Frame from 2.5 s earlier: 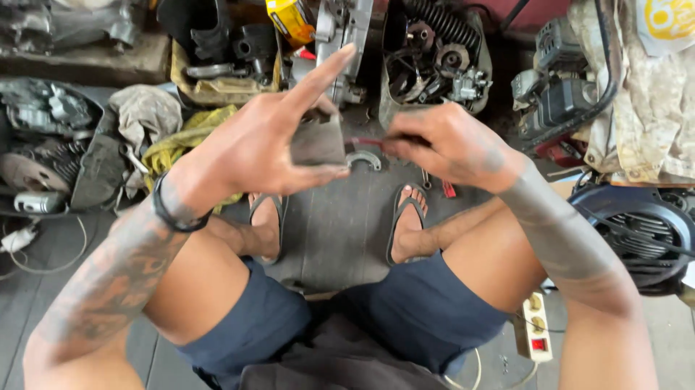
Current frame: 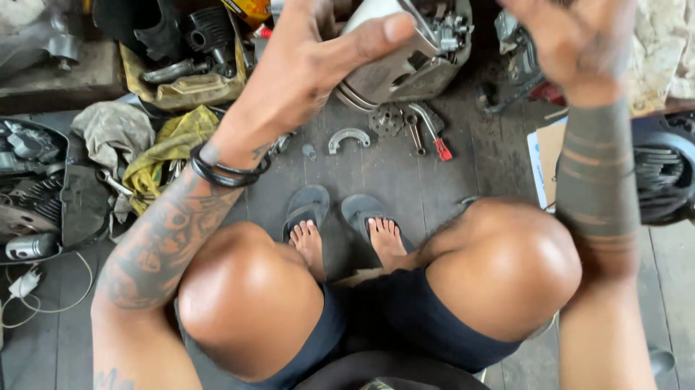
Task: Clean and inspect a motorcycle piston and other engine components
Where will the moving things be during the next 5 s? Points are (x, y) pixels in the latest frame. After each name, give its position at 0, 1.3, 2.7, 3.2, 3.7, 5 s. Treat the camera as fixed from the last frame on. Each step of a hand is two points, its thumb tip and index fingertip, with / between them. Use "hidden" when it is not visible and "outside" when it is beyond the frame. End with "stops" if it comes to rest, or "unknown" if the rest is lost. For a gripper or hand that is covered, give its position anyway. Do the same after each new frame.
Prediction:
silver piston: (382, 60) (328, 50) (317, 61) (317, 64) (314, 66) (326, 90)
red-handled brush: hidden (353, 49) (344, 65) (352, 59) (359, 48) (343, 66)
left hand: (401, 36)/(406, 23) (309, 25)/(327, 36) (295, 38)/(314, 49) (296, 39)/(315, 49) (292, 40)/(314, 51) (303, 61)/(316, 71)

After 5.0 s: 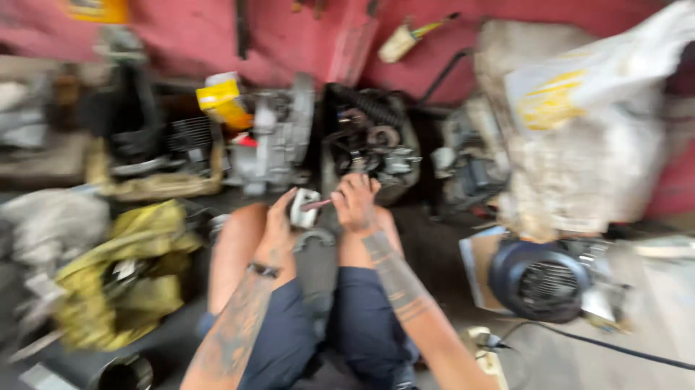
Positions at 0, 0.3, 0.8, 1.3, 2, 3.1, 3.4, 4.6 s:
red-handled brush: (326, 202) (322, 202) (320, 205) (330, 202) (330, 198) (316, 215) stops

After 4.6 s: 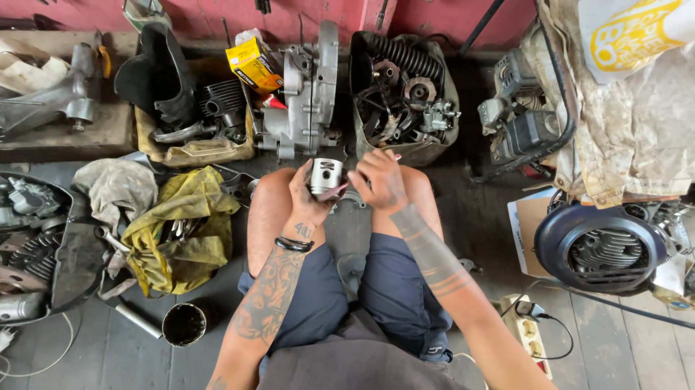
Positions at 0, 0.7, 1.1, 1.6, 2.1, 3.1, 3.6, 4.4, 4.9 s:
silver piston: (326, 177) (323, 176) (323, 178) (320, 179) (318, 174) (320, 162) (317, 158) (323, 149) (331, 154)
red-handled brush: (350, 184) (360, 164) (362, 167) (356, 168) (346, 188) (349, 161) (342, 161) (355, 138) (365, 148)
left hand: (307, 154)/(323, 160) (303, 156)/(320, 163) (318, 167)/(319, 164) (299, 153)/(318, 162) (298, 150)/(320, 159) (303, 141)/(318, 153) (301, 135)/(315, 146) (303, 125)/(320, 136) (311, 130)/(327, 141)
right hand: (351, 164)/(366, 175) (354, 158)/(368, 170) (358, 157)/(371, 169) (351, 161)/(363, 173) (346, 166)/(360, 176) (345, 151)/(359, 162) (342, 142)/(357, 155) (353, 126)/(365, 144) (363, 131)/(378, 152)

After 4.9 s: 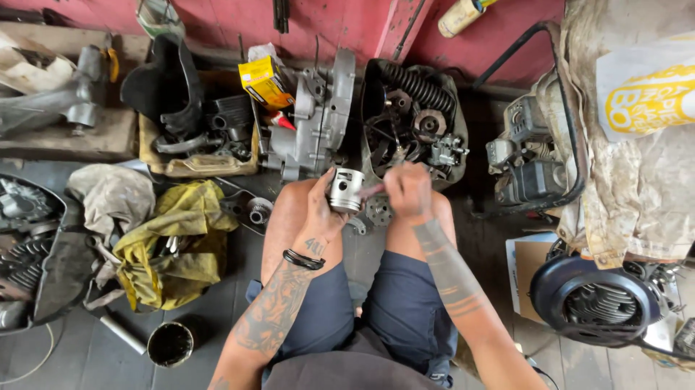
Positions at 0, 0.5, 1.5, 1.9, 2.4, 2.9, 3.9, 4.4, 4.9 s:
silver piston: (346, 190) (337, 215) (368, 338) (389, 377) (370, 383) (350, 300) (319, 184) (319, 179) (325, 174)
red-handled brush: (382, 188) (375, 209) (432, 325) (436, 377) (423, 374) (402, 308) (346, 184) (350, 184) (355, 169)
left hand: (329, 164)/(344, 175) (321, 188)/(342, 200) (345, 305)/(374, 306) (362, 355)/(394, 345) (346, 362)/(378, 336) (326, 278)/(349, 272) (301, 162)/(312, 168) (302, 159)/(318, 166) (307, 150)/(324, 159)
right hand: (383, 172)/(395, 194) (381, 191)/(390, 208) (438, 314)/(459, 296) (447, 366)/(451, 351) (442, 366)/(422, 333) (412, 296)/(406, 288) (345, 171)/(358, 183) (348, 167)/(362, 179) (356, 156)/(363, 169)

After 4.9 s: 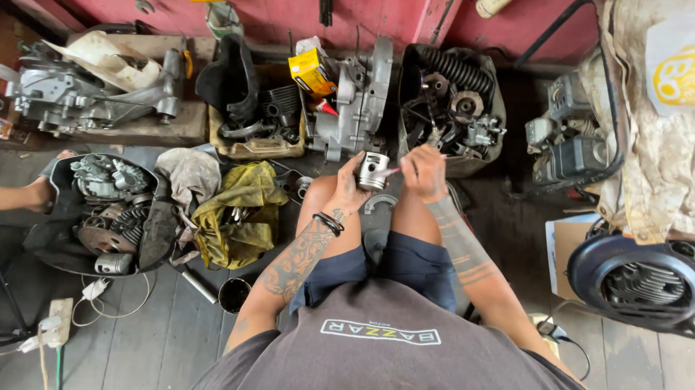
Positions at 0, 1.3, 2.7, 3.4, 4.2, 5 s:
silver piston: (374, 171) (378, 173) (378, 177) stops
red-handled brush: (401, 168) (411, 165) (412, 166) (404, 170) (394, 184) (411, 177)
left hand: (359, 150)/(374, 158) (368, 154)/(379, 160) (367, 157)/(379, 164) (366, 168)/(380, 169) (379, 179)/(386, 170) (368, 158)/(381, 167)
right hand: (402, 158)/(408, 168) (409, 160)/(422, 172) (409, 162)/(423, 176) (411, 166)/(423, 179) (395, 179)/(404, 184) (409, 174)/(418, 179)

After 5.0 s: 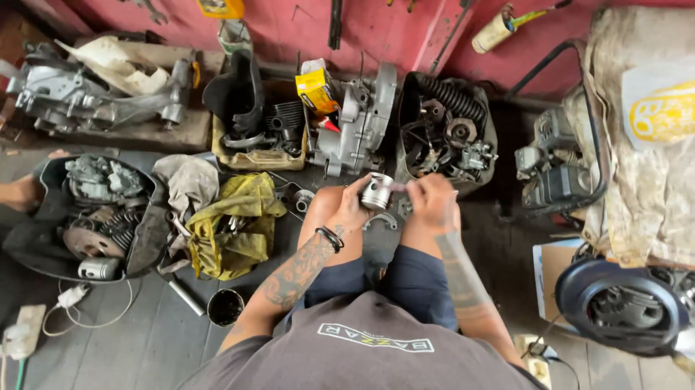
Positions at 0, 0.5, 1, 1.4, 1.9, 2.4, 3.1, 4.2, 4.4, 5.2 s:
silver piston: (378, 192) (377, 194) (377, 196) (379, 197) (377, 195) (369, 193) (383, 296) (389, 362) (386, 359) (390, 267)
red-handled brush: (408, 188) (411, 182) (410, 186) (402, 210) (402, 203) (396, 214) (419, 305) (535, 336) (526, 327) (641, 276)
left hand: (367, 169)/(379, 179) (369, 171)/(380, 180) (370, 174)/(381, 180) (368, 177)/(383, 180) (376, 183)/(382, 185) (363, 178)/(371, 184) (381, 276)/(390, 280) (384, 349)/(404, 348) (378, 343)/(401, 340) (381, 253)/(409, 247)
right hand: (407, 185)/(415, 190) (416, 178)/(422, 187) (419, 183)/(424, 193) (420, 186)/(429, 192) (409, 195)/(419, 200) (404, 205)/(415, 210) (430, 279)/(429, 284) (553, 318)/(533, 313) (552, 307)/(534, 304) (682, 270)/(623, 251)

